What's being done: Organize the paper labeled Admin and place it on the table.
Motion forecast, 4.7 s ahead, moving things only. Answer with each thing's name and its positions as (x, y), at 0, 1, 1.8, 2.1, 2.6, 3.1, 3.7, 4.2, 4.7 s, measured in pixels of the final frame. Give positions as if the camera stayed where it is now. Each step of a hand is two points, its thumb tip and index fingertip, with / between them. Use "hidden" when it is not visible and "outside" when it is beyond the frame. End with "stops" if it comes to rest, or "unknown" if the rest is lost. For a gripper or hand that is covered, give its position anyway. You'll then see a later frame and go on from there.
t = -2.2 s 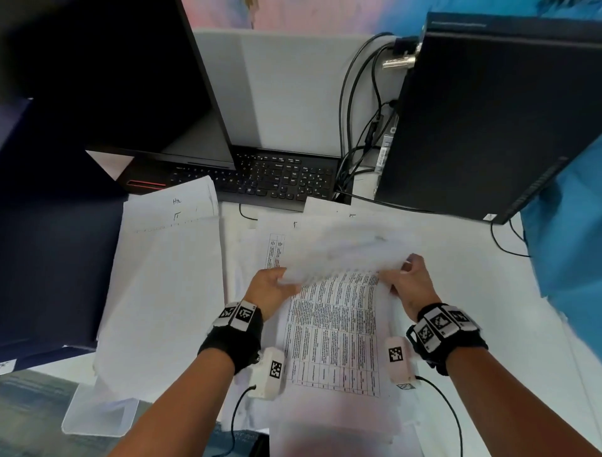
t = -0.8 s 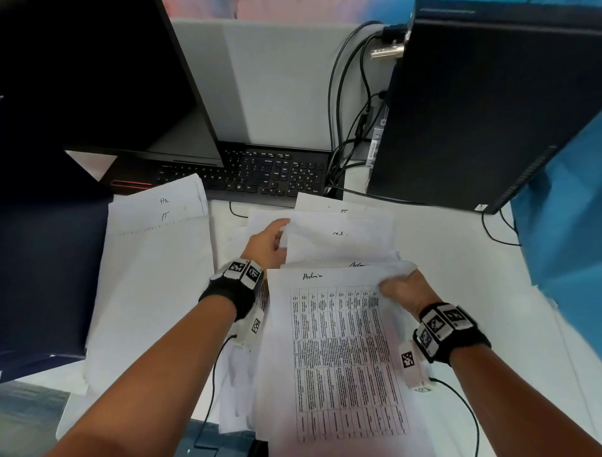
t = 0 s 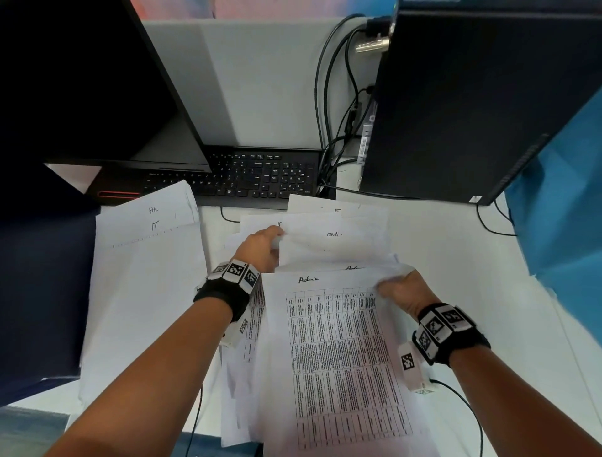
stack of printed sheets labeled Admin: (345, 358) (342, 359) (332, 324) (330, 331) (304, 190) (282, 201) (246, 290) (168, 339) (172, 343)
left hand: (274, 251)/(282, 233) (285, 245)/(280, 238) (284, 257)/(286, 252) (275, 273)/(275, 265) (237, 210)/(232, 194) (217, 201)/(208, 182) (187, 287)/(177, 271) (109, 341)/(118, 318) (149, 344)/(130, 324)
right hand: (376, 287)/(374, 287) (384, 289)/(380, 285) (375, 250)/(381, 242) (368, 271)/(366, 267) (359, 196)/(359, 176) (335, 210)/(335, 192) (290, 274)/(283, 264) (221, 322)/(213, 318) (202, 328)/(201, 337)

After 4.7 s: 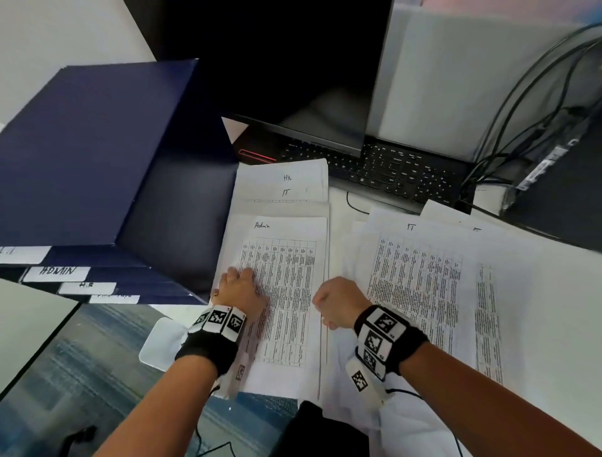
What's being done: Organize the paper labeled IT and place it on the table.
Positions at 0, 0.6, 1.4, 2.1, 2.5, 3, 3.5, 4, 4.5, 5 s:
stack of printed sheets labeled Admin: (279, 303) (260, 300) stops
stack of printed sheets labeled IT: (416, 294) (412, 307) (447, 348) (459, 351) (469, 341) (445, 345) (424, 345) (470, 361) (472, 325) (476, 346)
left hand: (267, 297)/(251, 274) (369, 278)/(363, 272) (384, 312)/(385, 308) (430, 307)/(433, 293) (415, 300)/(403, 278) (347, 269)/(346, 261) (362, 267)/(359, 256) (397, 268)/(398, 259) (430, 282)/(414, 261) (440, 305)/(442, 283)
right hand: (323, 301)/(317, 309) (447, 298)/(440, 301) (486, 325)/(492, 327) (512, 321)/(505, 312) (513, 291)/(531, 279) (489, 283)/(489, 281) (455, 295)/(456, 280) (512, 318)/(510, 313) (528, 297)/(521, 290) (521, 296)/(509, 292)

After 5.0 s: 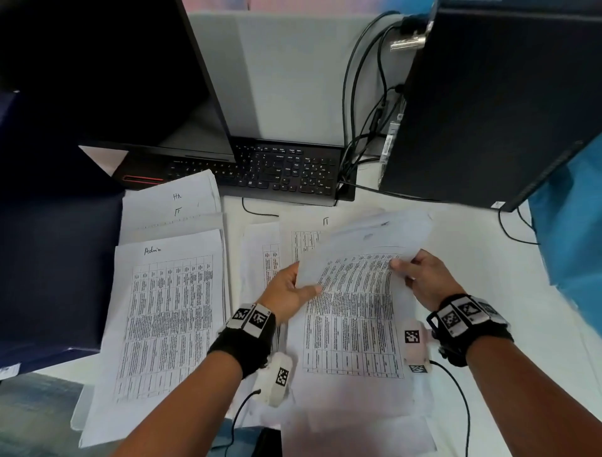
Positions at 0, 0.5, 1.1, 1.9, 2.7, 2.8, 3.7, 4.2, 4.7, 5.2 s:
stack of printed sheets labeled IT: (353, 316) (353, 313) (353, 319) (332, 340) (319, 318) (318, 315) (308, 193) (313, 182) (275, 213) (290, 258)
left hand: (323, 287)/(321, 266) (308, 274)/(301, 271) (291, 265)/(291, 251) (267, 273)/(255, 251) (274, 270)/(274, 255) (271, 266)/(270, 254) (261, 214)/(246, 191) (250, 201)/(252, 190) (220, 199)/(216, 192) (202, 253)/(199, 251)
right hand: (385, 260)/(386, 258) (386, 261)/(391, 264) (385, 262)/(383, 249) (347, 274)/(347, 265) (351, 263)/(354, 254) (352, 260)/(353, 252) (368, 207)/(373, 180) (368, 206)/(372, 194) (328, 192)/(334, 180) (337, 256)/(336, 257)

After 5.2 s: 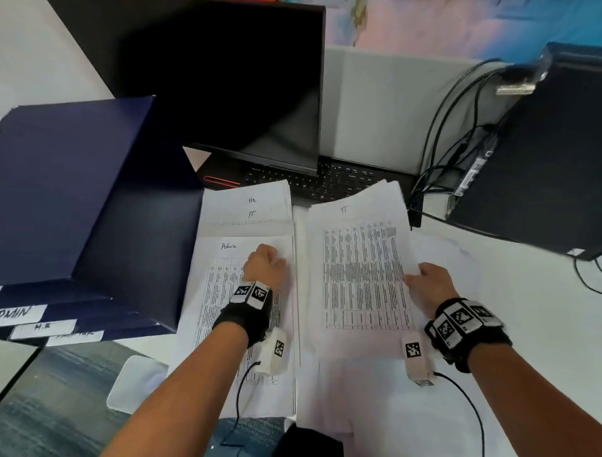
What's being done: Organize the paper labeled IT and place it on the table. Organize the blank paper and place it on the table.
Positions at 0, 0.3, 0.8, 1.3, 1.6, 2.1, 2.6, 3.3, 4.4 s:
stack of printed sheets labeled Admin: (230, 320) (230, 320) (228, 319) (216, 318) (208, 319) (232, 323) stops
stack of printed sheets labeled IT: (362, 273) (364, 279) (367, 280) (313, 263) (267, 262) (272, 254) hidden hidden hidden
stack of blank white sheets: (404, 377) (404, 377) (404, 377) (404, 377) (404, 377) (404, 377) (404, 377) (434, 338) (459, 356)
pile of sorted papers with blank top sheet: (245, 224) (245, 224) (236, 227) (216, 236) (206, 234) (224, 222) (246, 223) stops
left hand: (279, 256)/(275, 254) (308, 277)/(269, 263) (263, 269)/(259, 280) (213, 267)/(219, 273) (203, 265)/(210, 270) (249, 268)/(248, 280) (294, 278)/(272, 277) (357, 300)/(363, 295) (380, 309)/(390, 293)
right hand: (408, 279)/(405, 280) (409, 290)/(416, 289) (414, 287)/(424, 274) (362, 268)/(358, 267) (310, 266)/(301, 260) (300, 262)/(293, 260) (390, 267)/(382, 274) (451, 297)/(464, 286) (484, 309)/(480, 310)

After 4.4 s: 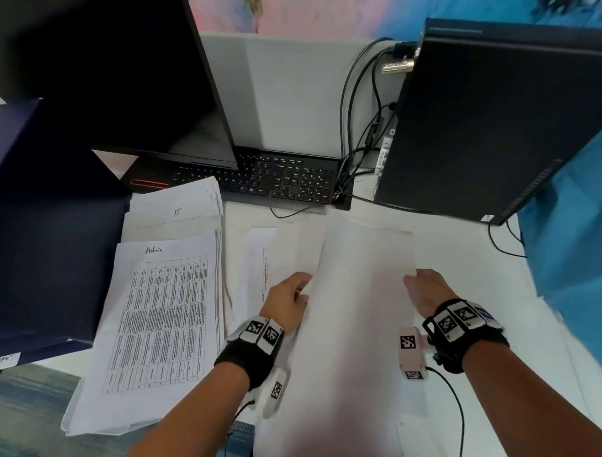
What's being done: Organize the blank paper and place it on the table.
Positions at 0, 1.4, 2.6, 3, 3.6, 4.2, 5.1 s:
stack of blank white sheets: (353, 330) (346, 335) (332, 340) (313, 291) (278, 213) (270, 200) (248, 262)
left hand: (303, 294)/(313, 277) (283, 285)/(284, 289) (289, 278)/(284, 264) (268, 254)/(265, 247) (247, 204)/(228, 181) (242, 200)/(238, 187) (223, 244)/(224, 250)
right hand: (406, 282)/(403, 282) (393, 290)/(395, 280) (381, 264)/(380, 268) (363, 242)/(361, 227) (359, 208)/(361, 175) (351, 217)/(349, 190) (329, 255)/(324, 248)

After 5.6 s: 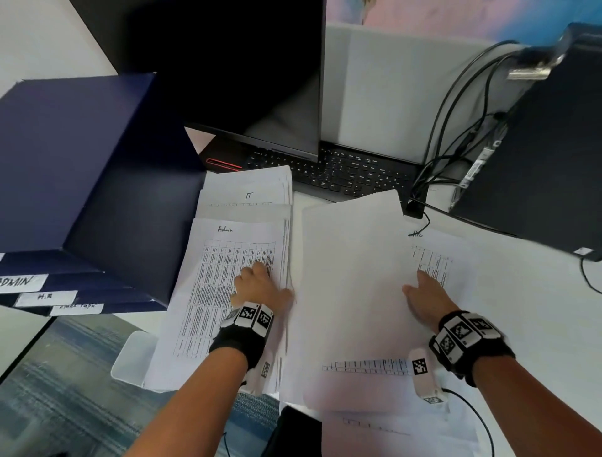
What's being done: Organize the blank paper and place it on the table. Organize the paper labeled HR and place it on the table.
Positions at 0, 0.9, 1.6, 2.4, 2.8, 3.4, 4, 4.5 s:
stack of printed sheets labeled Admin: (221, 302) (203, 306) (224, 306) (233, 300) stops
stack of blank white sheets: (356, 283) (286, 262) (267, 271) hidden hidden hidden hidden hidden
stack of printed sheets labeled HR: (395, 363) (395, 363) (395, 363) (362, 320) (370, 326) (391, 330) (393, 334) (424, 329)
pile of sorted papers with blank top sheet: (245, 205) (204, 220) (227, 206) (246, 205) stops
left hand: (285, 290)/(259, 269) (194, 274)/(198, 280) (244, 279)/(232, 286) (309, 287)/(313, 265) (327, 304)/(334, 283) (354, 289)/(336, 264) (344, 288)/(335, 268) (363, 267)/(375, 272)
right hand: (406, 285)/(418, 272) (336, 270)/(331, 264) (290, 283)/(282, 280) (401, 295)/(404, 289) (411, 302)/(411, 296) (432, 302)/(431, 296) (421, 302)/(420, 290) (447, 294)/(446, 281)

